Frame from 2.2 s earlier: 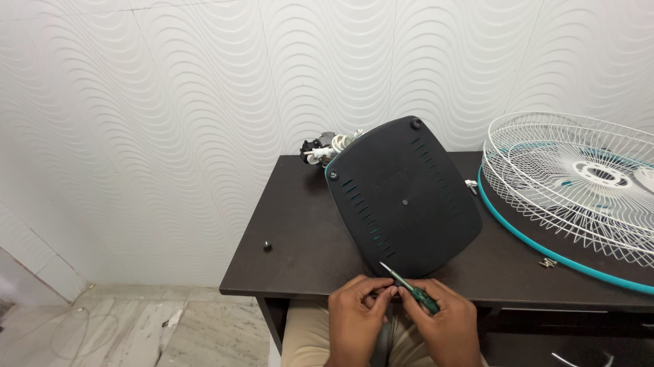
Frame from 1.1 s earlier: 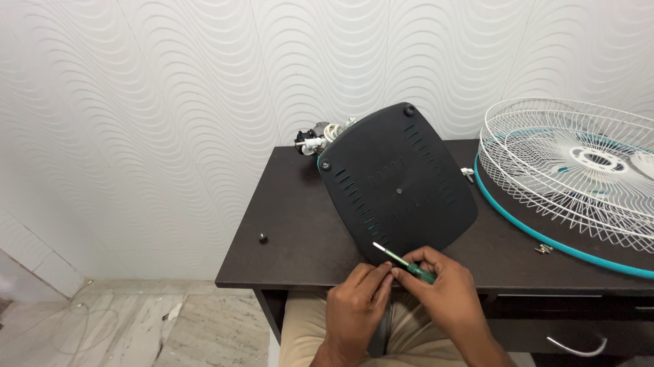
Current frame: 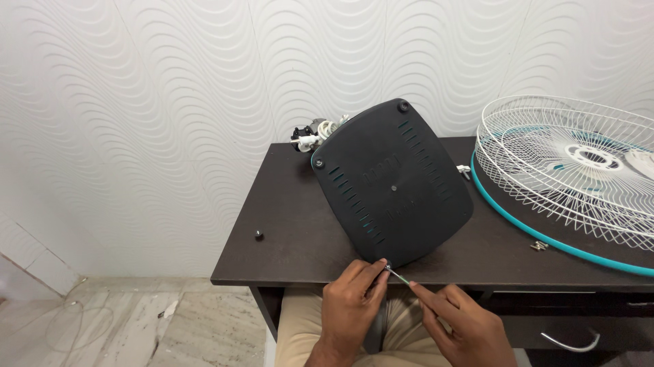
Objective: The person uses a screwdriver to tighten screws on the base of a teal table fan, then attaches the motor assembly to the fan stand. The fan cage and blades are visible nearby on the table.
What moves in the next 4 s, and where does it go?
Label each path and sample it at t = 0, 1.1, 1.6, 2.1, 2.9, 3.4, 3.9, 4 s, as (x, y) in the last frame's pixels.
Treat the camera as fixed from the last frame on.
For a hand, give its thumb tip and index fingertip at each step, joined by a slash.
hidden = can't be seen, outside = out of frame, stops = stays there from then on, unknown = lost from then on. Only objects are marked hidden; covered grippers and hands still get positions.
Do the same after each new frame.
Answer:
left hand: (387, 274)/(384, 261) (385, 265)/(360, 234) (386, 265)/(361, 238) (386, 266)/(361, 238) (390, 270)/(370, 238) stops
right hand: (420, 309)/(413, 280) (428, 316)/(413, 276) (415, 301)/(420, 274) (425, 308)/(410, 272) (434, 300)/(419, 270) (450, 303)/(415, 268) (416, 283)/(412, 272) (420, 293)/(422, 275)

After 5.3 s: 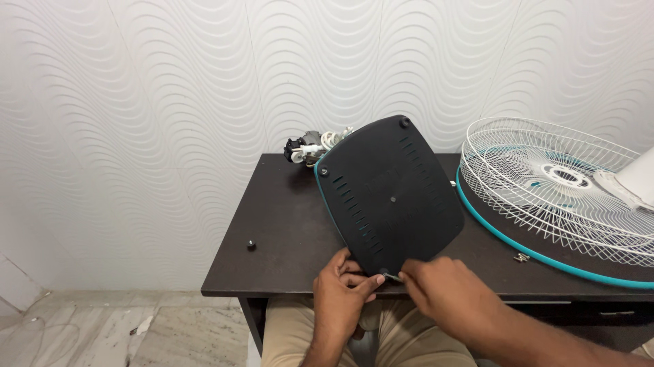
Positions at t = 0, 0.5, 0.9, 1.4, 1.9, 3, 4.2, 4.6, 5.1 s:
green-handled screwdriver: (398, 279) (396, 278) (401, 277) (398, 281) (414, 278) (399, 275) (404, 278) (400, 277) (399, 275)
left hand: (381, 276)/(361, 247) (382, 276)/(361, 248) (383, 276)/(361, 247) (383, 277)/(362, 247) (382, 274)/(361, 245) (382, 276)/(362, 248) (387, 280)/(372, 255) (382, 278)/(380, 267) (388, 283)/(380, 264)
right hand: (406, 280)/(412, 283) (431, 305)/(405, 274) (408, 276)/(413, 263) (426, 304)/(403, 277) (419, 291)/(408, 274) (427, 294)/(407, 275) (413, 290)/(403, 273) (411, 295)/(401, 275) (405, 275)/(402, 272)

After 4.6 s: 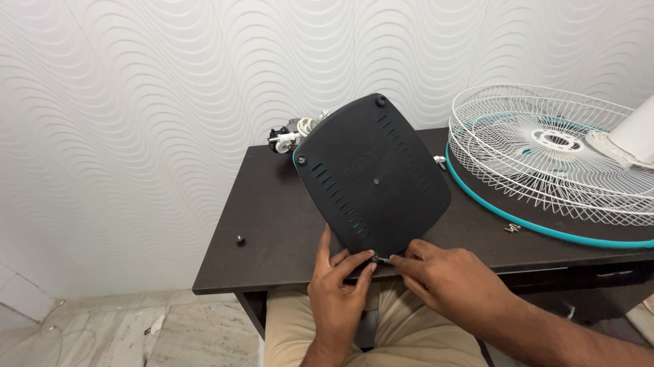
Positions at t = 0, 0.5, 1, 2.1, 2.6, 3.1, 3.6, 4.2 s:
left hand: (372, 263)/(369, 253) (379, 267)/(369, 250) (380, 267)/(369, 249) (379, 268)/(371, 252) (381, 269)/(372, 250) (383, 267)/(375, 249) (382, 264)/(376, 249) (386, 268)/(375, 248)
right hand: (401, 278)/(391, 259) (395, 258)/(391, 256) (416, 286)/(396, 259) (410, 285)/(397, 264) (412, 282)/(400, 262) (408, 286)/(395, 261) (420, 298)/(408, 277) (423, 286)/(399, 254)

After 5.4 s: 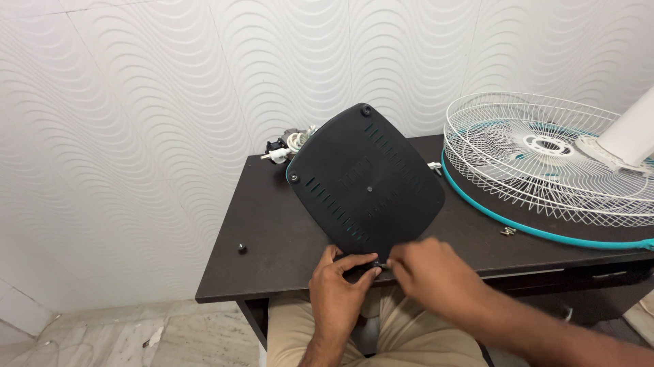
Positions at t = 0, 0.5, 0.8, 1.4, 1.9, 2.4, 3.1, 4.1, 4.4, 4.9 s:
green-handled screwdriver: (386, 265) (415, 271) (419, 256) (431, 216) (427, 215) (423, 213) stops
black and teal fan base: (369, 189) (368, 189) (367, 190) (338, 199) (337, 199) stops
silver screw with black rubber foot: (376, 263) (373, 262) (373, 264) (338, 275) stops
left hand: (382, 272)/(373, 254) (378, 271)/(369, 249) (377, 268)/(364, 250) (324, 266)/(296, 245) (346, 277)/(314, 259) (342, 281)/(331, 272) (343, 280)/(304, 263) (340, 280)/(291, 238) (330, 280)/(271, 234) (246, 263)/(225, 245)
right hand: (390, 263)/(388, 259) (403, 277)/(408, 266) (406, 258)/(410, 247) (402, 230)/(421, 207) (394, 232)/(417, 208) (401, 222)/(416, 207) (399, 223)/(413, 207) (416, 217)/(418, 205) (421, 217)/(420, 208) (406, 218)/(406, 205)

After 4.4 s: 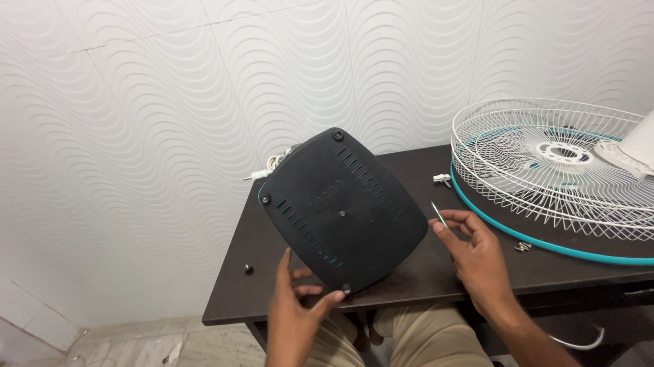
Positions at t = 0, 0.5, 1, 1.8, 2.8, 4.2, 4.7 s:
black and teal fan base: (342, 213) (347, 212) (350, 210) (352, 208) stops
black rubber foot: (248, 269) (248, 269) (251, 262) (312, 281) hidden hidden hidden
left hand: (344, 293)/(284, 245) (262, 274)/(241, 256) (262, 264)/(246, 266) (316, 265)/(314, 263) (374, 359)/(373, 357) outside/(375, 365) outside/(378, 358)
right hand: (437, 227)/(437, 216) (422, 228)/(422, 213) (426, 227)/(427, 215) (427, 223)/(425, 213) stops

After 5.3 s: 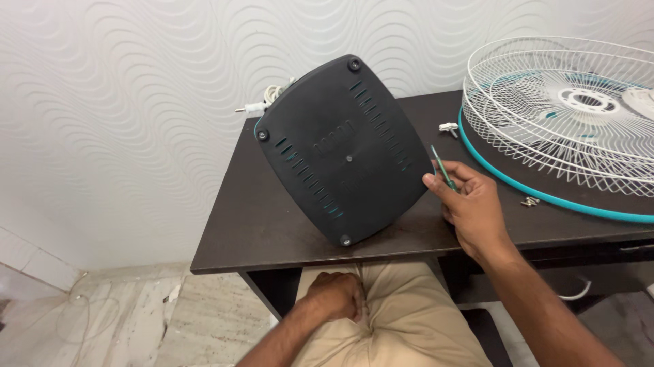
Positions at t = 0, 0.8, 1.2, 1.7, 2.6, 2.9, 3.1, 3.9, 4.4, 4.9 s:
green-handled screwdriver: (445, 171) (441, 178) (439, 172) (444, 175) (443, 177) (446, 176) (450, 174) (434, 198) (437, 187) (440, 183)
black rubber foot: hidden hidden hidden hidden (346, 310) (340, 226) (348, 208) (355, 200) (374, 198) (403, 183)
small silver screw: hidden hidden hidden hidden hidden (382, 225) (386, 201) (393, 194) (414, 191) (415, 189)
left hand: (356, 319)/(358, 314) (362, 337)/(371, 326) (371, 317)/(369, 314) (372, 305)/(372, 302) (378, 317)/(373, 317) (376, 226)/(369, 231) (383, 199)/(377, 205) (387, 192)/(383, 198) (372, 192)/(382, 183) (399, 183)/(398, 176)
right hand: (428, 180)/(427, 167) (424, 185)/(424, 172) (423, 181)/(423, 170) (426, 182)/(426, 169) (427, 185)/(424, 174) (428, 185)/(425, 171) (431, 184)/(428, 167) (412, 208)/(409, 190) (419, 191)/(411, 191) (423, 192)/(415, 183)

